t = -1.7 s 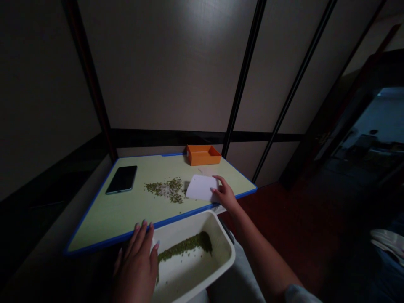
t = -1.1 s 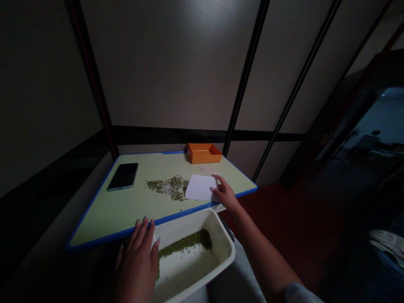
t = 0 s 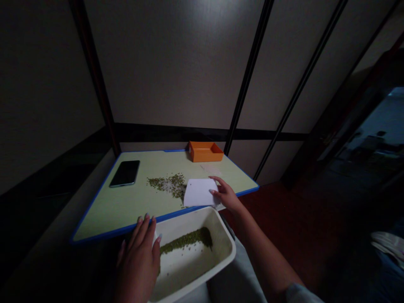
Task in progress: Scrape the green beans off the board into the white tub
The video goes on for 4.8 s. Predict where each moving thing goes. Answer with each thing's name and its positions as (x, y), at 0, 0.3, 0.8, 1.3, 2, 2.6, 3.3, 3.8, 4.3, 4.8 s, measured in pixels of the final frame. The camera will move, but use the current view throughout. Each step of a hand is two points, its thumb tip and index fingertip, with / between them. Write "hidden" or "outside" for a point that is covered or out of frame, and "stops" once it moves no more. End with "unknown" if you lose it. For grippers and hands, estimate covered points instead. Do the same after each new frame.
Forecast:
white plastic scraper: (200, 193) (202, 191) (195, 192) (197, 192) (208, 181) (211, 179) (210, 180) (211, 177) (211, 180) (210, 181)
right hand: (209, 192)/(209, 179) (211, 190)/(211, 177) (204, 191)/(204, 179) (207, 192)/(208, 178) (217, 183)/(222, 173) (220, 182)/(225, 174) (218, 183)/(223, 175) (218, 183)/(215, 180) (218, 183)/(216, 179) (215, 185)/(212, 180)

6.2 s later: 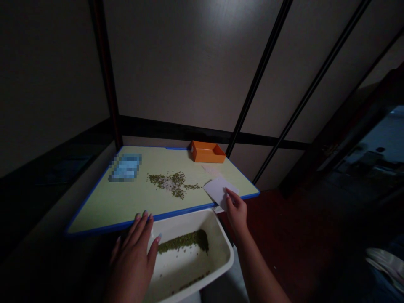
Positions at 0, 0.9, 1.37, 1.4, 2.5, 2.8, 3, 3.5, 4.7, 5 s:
white plastic scraper: (220, 191) (217, 190) (209, 191) (208, 191) (213, 194) (211, 195) (212, 196) (210, 197) (208, 197) (210, 194)
right hand: (226, 195)/(224, 190) (222, 194)/(220, 189) (216, 194)/(214, 189) (216, 194)/(214, 189) (221, 197)/(218, 192) (222, 198)/(218, 193) (222, 198)/(218, 194) (220, 200)/(217, 195) stops

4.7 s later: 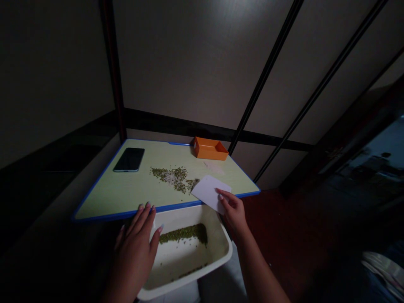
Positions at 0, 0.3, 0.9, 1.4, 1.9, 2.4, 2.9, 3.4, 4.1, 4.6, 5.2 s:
white plastic scraper: (209, 192) (211, 189) (226, 183) (224, 184) (225, 183) (222, 182) (211, 192) (210, 184) (215, 173) (205, 177) (216, 182)
right hand: (219, 196)/(216, 191) (219, 194)/(216, 188) (233, 188)/(231, 183) (231, 192)/(234, 178) (231, 191)/(236, 177) (230, 191)/(234, 177) (222, 201)/(213, 195) (222, 194)/(211, 185) (227, 187)/(217, 177) (217, 188)/(207, 179) (224, 192)/(217, 186)

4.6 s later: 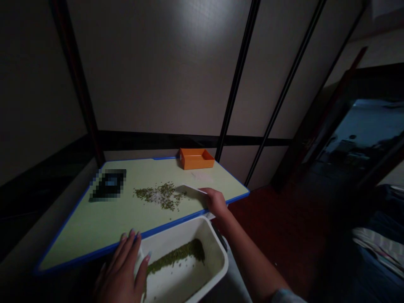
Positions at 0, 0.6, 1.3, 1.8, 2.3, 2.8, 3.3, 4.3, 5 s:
white plastic scraper: (194, 189) (206, 193) (195, 198) (194, 203) (205, 205) (200, 208) (199, 208) (196, 206) (194, 204)
right hand: (208, 198)/(196, 191) (215, 202)/(207, 196) (207, 204)/(197, 200) (207, 207)/(198, 204) (218, 215)/(209, 209) (213, 215)/(205, 212) (214, 215)/(205, 213) (210, 211)/(204, 210) (207, 208)/(204, 210)

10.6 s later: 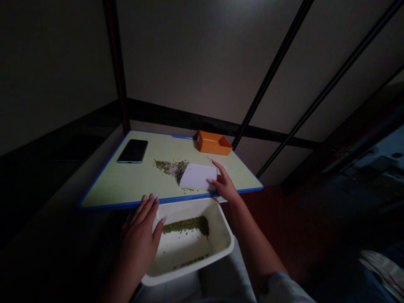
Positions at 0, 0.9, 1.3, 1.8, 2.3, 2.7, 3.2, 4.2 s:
white plastic scraper: (198, 177) (193, 177) (191, 180) (192, 181) (193, 181) (194, 181) (195, 181) (218, 174)
right hand: (208, 180)/(209, 163) (204, 179)/(202, 164) (203, 179)/(200, 165) (202, 180)/(200, 166) (205, 181)/(201, 166) (205, 180)/(202, 167) (205, 180)/(203, 167) (227, 182)/(229, 182)

